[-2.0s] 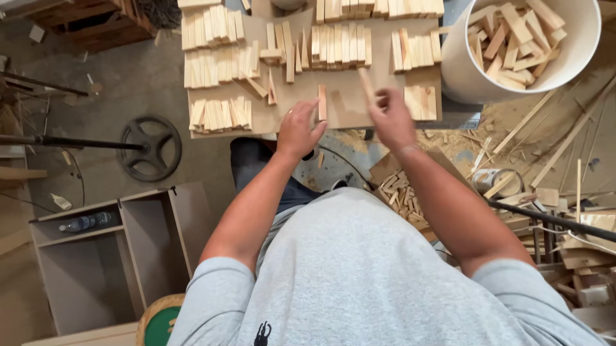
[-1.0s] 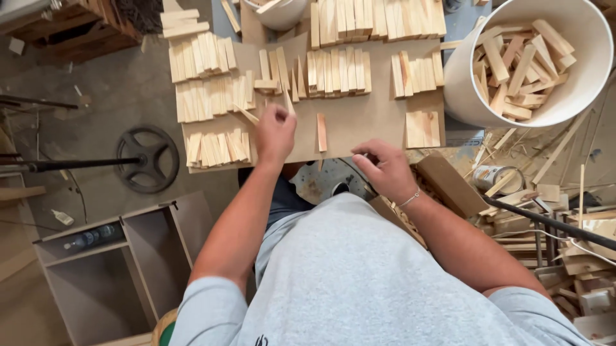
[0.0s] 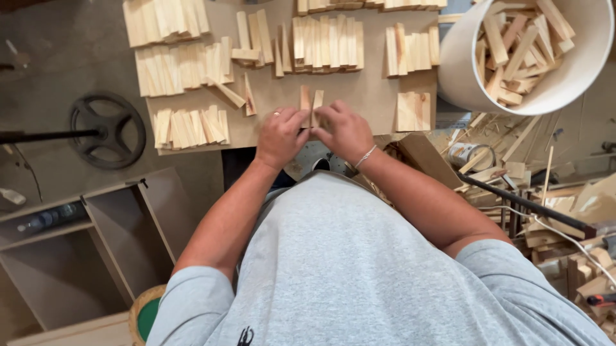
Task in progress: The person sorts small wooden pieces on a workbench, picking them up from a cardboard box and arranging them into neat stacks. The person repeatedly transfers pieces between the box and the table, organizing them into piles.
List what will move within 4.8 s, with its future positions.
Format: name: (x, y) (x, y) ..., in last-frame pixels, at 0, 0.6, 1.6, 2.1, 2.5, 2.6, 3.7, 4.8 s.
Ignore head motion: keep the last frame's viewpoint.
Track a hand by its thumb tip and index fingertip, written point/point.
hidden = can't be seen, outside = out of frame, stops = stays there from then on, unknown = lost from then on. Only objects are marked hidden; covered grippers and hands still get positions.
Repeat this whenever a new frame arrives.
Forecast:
pale wooden wedge: (317, 106) (327, 101) (393, 107) (391, 112) stops
short pale wooden wedge: (245, 55) (245, 55) (245, 55) (245, 55) (245, 55) (254, 61) (320, 107) (309, 106)
left hand: (311, 129)/(309, 116) (338, 127)/(344, 112) (402, 133)/(402, 123) (398, 134)/(396, 129) (303, 89)/(308, 77) (255, 70)/(258, 51) (315, 131)/(321, 131) (300, 134)/(300, 124)
right hand: (312, 130)/(316, 117) (403, 120)/(412, 112) (432, 124)/(434, 113) (426, 126)/(432, 114) (424, 117)/(427, 112) (404, 115)/(406, 110) (320, 116)/(325, 109) (308, 137)/(307, 125)

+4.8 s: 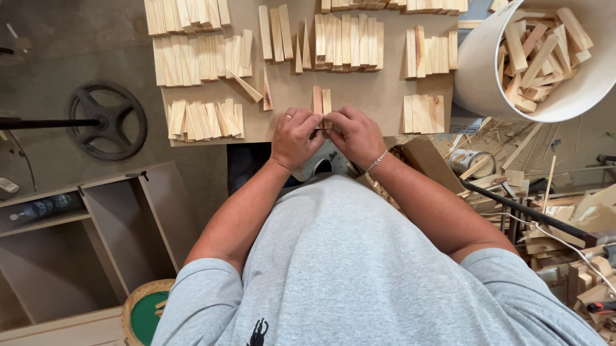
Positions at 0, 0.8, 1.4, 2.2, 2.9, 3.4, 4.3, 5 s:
short pale wooden wedge: (326, 102) (368, 105) (395, 105) (399, 107) (400, 108) (401, 107) hidden hidden
small bunch of pale wooden wedges: (419, 113) (419, 113) (419, 113) (417, 112) (420, 113) (420, 113) (406, 104) outside
left hand: (320, 128)/(322, 118) (378, 140)/(388, 120) (409, 136)/(412, 124) (416, 134)/(418, 125) (415, 136)/(418, 126) (416, 134)/(420, 125) (423, 131)/(410, 89) outside
right hand: (327, 132)/(327, 119) (420, 128)/(431, 120) (438, 129)/(448, 121) (440, 129)/(448, 121) (429, 138)/(448, 124) (430, 136)/(449, 122) (433, 138)/(432, 131) (391, 138)/(392, 133)

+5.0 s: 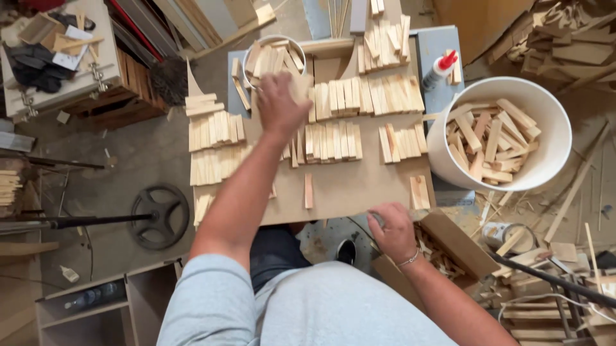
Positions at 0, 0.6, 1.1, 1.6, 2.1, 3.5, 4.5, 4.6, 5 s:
small bunch of pale wooden wedges: (297, 88) (282, 66) (274, 72) stops
long pale wooden wedge: (269, 142) (269, 142) (269, 142) hidden hidden (266, 124) (296, 232) stops
long pale wooden wedge: (279, 142) (279, 142) (279, 142) (279, 142) (279, 142) hidden (299, 221) (300, 221) (309, 229)
left hand: (308, 102)/(289, 77) (287, 66)/(272, 47) (262, 139)/(254, 137) (287, 146)/(268, 138) (281, 145)/(268, 142) (273, 130)/(260, 121) (283, 198)/(293, 207) (288, 202)/(294, 207) (297, 209)/(303, 209)
right hand: (369, 215)/(369, 211) (357, 209)/(356, 209) (326, 206)/(327, 202) (324, 210)/(326, 208) (326, 213)/(328, 210) (326, 212)/(329, 209) (298, 231)/(299, 218) (299, 227)/(296, 217) (309, 236)/(304, 227)

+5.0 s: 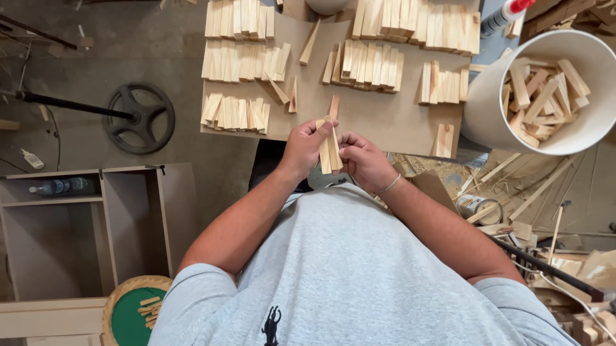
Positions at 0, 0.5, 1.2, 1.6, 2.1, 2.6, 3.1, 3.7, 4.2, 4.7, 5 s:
long pale wooden wedge: (323, 150) (342, 150) (327, 106) (277, 39) outside outside (289, 20) (293, 16) (301, 4) (328, 15) (332, 16)
long pale wooden wedge: (334, 149) (350, 143) (340, 113) (298, 61) (307, 21) (311, 20) (305, 17) (402, 64) (398, 63) stops
left hand: (333, 121)/(336, 125) (343, 147)/(341, 148) (340, 117)/(328, 109) (294, 54)/(289, 62) outside outside (287, 8)/(290, 3) (298, 22)/(293, 7) (302, 11)/outside (330, 17)/(328, 0) (335, 16)/outside
right hand: (338, 153)/(334, 143) (344, 164)/(346, 155) (345, 120)/(338, 121) (297, 71)/(301, 69) (297, 21)/(312, 21) (308, 19)/(315, 16) (303, 16)/(305, 14) (405, 71)/(406, 71) (408, 68)/(402, 66) (405, 71)/(401, 69) (403, 70)/(395, 75)

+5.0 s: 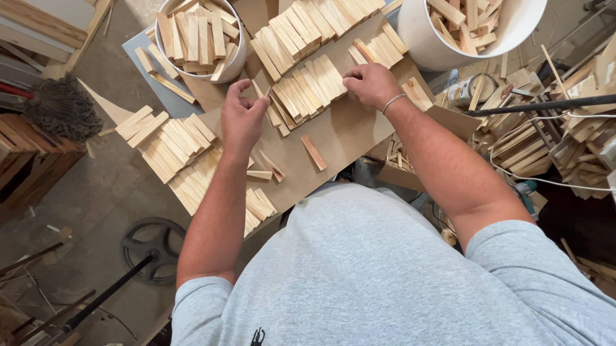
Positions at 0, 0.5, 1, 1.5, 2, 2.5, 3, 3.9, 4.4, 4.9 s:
long pale wooden wedge: (265, 103) (290, 101) (300, 96) (301, 91) stops
long pale wooden wedge: (254, 116) (254, 116) (254, 116) (261, 100) (279, 99) (311, 90) (316, 83) stops
wooden wedge with a red streak: (271, 165) (271, 165) (271, 165) (271, 165) (271, 165) (271, 165) (271, 165) (271, 165) (270, 163) (334, 137)
pale tapered wooden wedge: (258, 174) (258, 174) (258, 174) (258, 174) (258, 174) (258, 174) (258, 174) (258, 174) (263, 173) (306, 165)
left hand: (266, 97)/(251, 83) (287, 100)/(270, 83) (238, 106)/(234, 99) (260, 115)/(250, 113) (277, 113)/(279, 104) (261, 112)/(258, 103) (282, 125)/(272, 103) (208, 129)/(201, 121) (248, 176)/(250, 176) (290, 171)/(293, 171)
right hand: (349, 81)/(345, 88) (293, 119)/(297, 112) (297, 108)/(309, 101) (313, 102)/(304, 94) (299, 115)/(295, 115) (311, 107)/(317, 103) (316, 109)/(311, 103) (313, 135)/(314, 126) (278, 179)/(275, 162) (338, 153)/(339, 145)

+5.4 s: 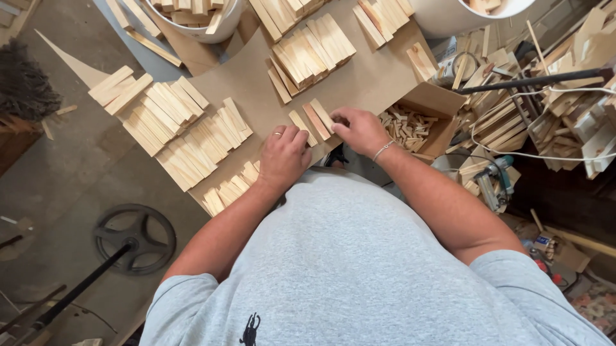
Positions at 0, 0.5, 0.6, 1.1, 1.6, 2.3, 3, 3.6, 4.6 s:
wooden wedge with a red streak: (323, 116) (320, 125) (320, 125) (324, 123) (333, 113) (382, 119) hidden hidden hidden
pale tapered wooden wedge: (302, 128) (303, 127) (303, 127) (305, 129) (291, 120) (363, 117) hidden hidden hidden
thin wooden wedge: (279, 86) (279, 86) (279, 86) (279, 86) (279, 86) (279, 86) (282, 80) (290, 87) (257, 112)
left hand: (307, 149)/(303, 143) (324, 150)/(312, 144) (324, 151)/(312, 143) (322, 154)/(308, 146) (301, 142)/(290, 135) (382, 146)/(372, 131) (297, 94)/(288, 87) (301, 103)/(294, 87) (275, 129)/(278, 133)
right hand: (333, 126)/(331, 117) (330, 134)/(329, 128) (330, 134)/(329, 128) (329, 140)/(330, 124) (336, 127)/(334, 111) (363, 125)/(354, 113) outside outside/(503, 2) outside

